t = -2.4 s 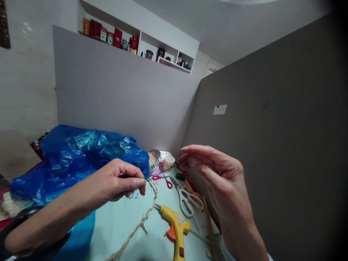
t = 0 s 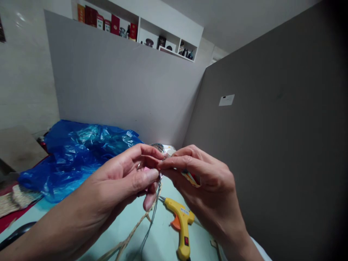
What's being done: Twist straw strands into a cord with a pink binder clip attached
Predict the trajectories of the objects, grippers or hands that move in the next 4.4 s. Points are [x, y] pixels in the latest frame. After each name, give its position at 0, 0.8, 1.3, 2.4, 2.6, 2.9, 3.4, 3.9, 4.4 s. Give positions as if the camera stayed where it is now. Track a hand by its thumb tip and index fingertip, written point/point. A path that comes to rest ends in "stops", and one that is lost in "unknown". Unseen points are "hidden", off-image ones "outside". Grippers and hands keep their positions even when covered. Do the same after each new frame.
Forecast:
pink binder clip: [146, 171] [145, 169] [139, 167] [135, 165] [141, 167] [142, 166] [148, 170] stops
thin gray-green strand: [154, 209] [153, 200] [148, 196] [186, 183] [164, 160] [159, 165] [190, 200] [193, 206] [191, 203]
left hand: [159, 167]/[168, 162] [164, 165]/[165, 165] [163, 162]/[155, 157] [148, 154]/[147, 152] [159, 162]/[151, 151] [163, 162]/[154, 148] [162, 168]/[160, 147] [158, 169]/[160, 145] [164, 171]/[165, 148]
right hand: [166, 168]/[159, 168] [165, 170]/[157, 171] [163, 170]/[154, 159] [171, 161]/[166, 165] [171, 164]/[164, 167] [167, 168]/[158, 172] [169, 163]/[163, 166] [169, 162]/[164, 166] [165, 165]/[163, 171]

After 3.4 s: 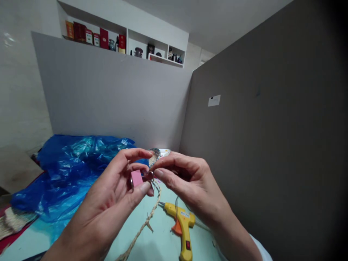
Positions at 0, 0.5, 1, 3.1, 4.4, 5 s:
pink binder clip: [136, 178] [136, 179] [138, 179] hidden [149, 182] [145, 195]
thin gray-green strand: [177, 203] [181, 209] [176, 207] [174, 212] [141, 178] [136, 177]
left hand: [150, 175]/[148, 155] [146, 176]/[146, 153] [151, 178]/[152, 155] [145, 175]/[145, 173] [141, 177]/[136, 185] [130, 168]/[127, 168]
right hand: [155, 169]/[151, 173] [157, 169]/[152, 173] [150, 173]/[151, 178] [143, 173]/[150, 175] [150, 180]/[147, 179] [143, 182]/[146, 187]

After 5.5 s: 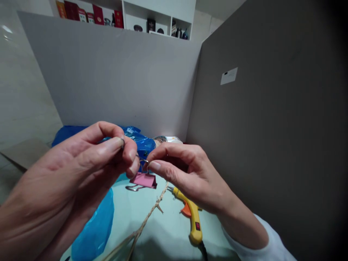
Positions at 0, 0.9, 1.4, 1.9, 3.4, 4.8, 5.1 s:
pink binder clip: [144, 181] [151, 179] [149, 176] [146, 178] [147, 187] [145, 188] [138, 183]
thin gray-green strand: [139, 159] [175, 205] [166, 205] [164, 208] [145, 178] [150, 159] [155, 157]
right hand: [146, 164]/[146, 173] [152, 160]/[156, 168] [150, 161]/[154, 165] [148, 165]/[154, 167] [155, 171]/[149, 180] [157, 158]/[149, 153] [162, 155]/[155, 147]

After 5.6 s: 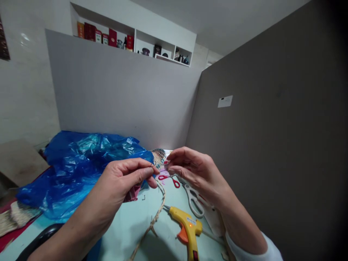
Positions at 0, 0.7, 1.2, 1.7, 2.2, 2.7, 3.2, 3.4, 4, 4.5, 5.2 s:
pink binder clip: [133, 194] [144, 195] [146, 195] [145, 201] [137, 191] [145, 194] [149, 196] [147, 194] [138, 205] [138, 204] [145, 186]
thin gray-green strand: [162, 168] [153, 172] [154, 171] [154, 171] [140, 163] [149, 169] [154, 168] [156, 170] [158, 177] [160, 170] [145, 160]
left hand: [160, 167]/[159, 175] [154, 166]/[157, 171] [161, 174]/[162, 176] [159, 177]/[159, 180] [147, 164]/[143, 161] [149, 164]/[149, 163] [158, 169]/[158, 173] [158, 172]/[159, 180] [164, 181]/[159, 193] [162, 178]/[156, 190] [150, 160]/[149, 163]
right hand: [169, 169]/[168, 163] [155, 173]/[156, 174] [158, 169]/[155, 171] [160, 167]/[161, 159] [146, 191]/[144, 189] [157, 172]/[154, 176] [159, 169]/[157, 171] [159, 168]/[159, 171] [163, 175]/[158, 177] [171, 160]/[169, 155] [142, 172]/[140, 168]

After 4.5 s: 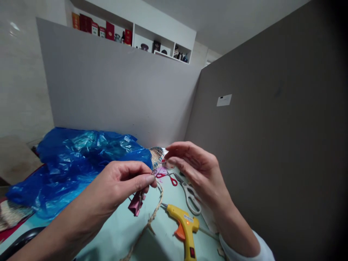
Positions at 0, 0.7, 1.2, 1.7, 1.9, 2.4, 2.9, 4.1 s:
pink binder clip: [136, 204] [143, 185] [141, 185] [148, 186] [149, 187] [158, 177] [155, 179] [153, 184]
thin gray-green strand: [159, 168] [143, 158] [142, 163] [148, 164] [149, 164] [156, 161] [156, 165] [154, 169]
left hand: [161, 177]/[155, 188] [149, 158]/[147, 161] [145, 161]/[144, 164] [150, 162]/[149, 168] [151, 162]/[151, 167] [159, 168]/[150, 162] [155, 163]/[151, 171] [155, 168]/[151, 174]
right hand: [171, 158]/[168, 153] [140, 170]/[139, 166] [144, 171]/[143, 176] [150, 171]/[150, 171] [153, 167]/[153, 169] [160, 159]/[160, 163] [162, 158]/[161, 163] [156, 177]/[151, 177]

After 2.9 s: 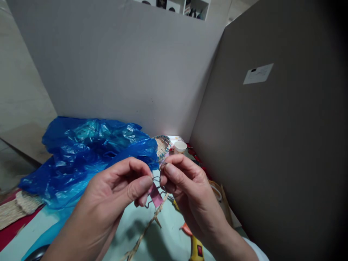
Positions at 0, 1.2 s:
pink binder clip: [156, 196] [154, 204]
thin gray-green strand: [158, 174] [155, 181]
right hand: [166, 165]/[165, 170] [158, 192]/[150, 194]

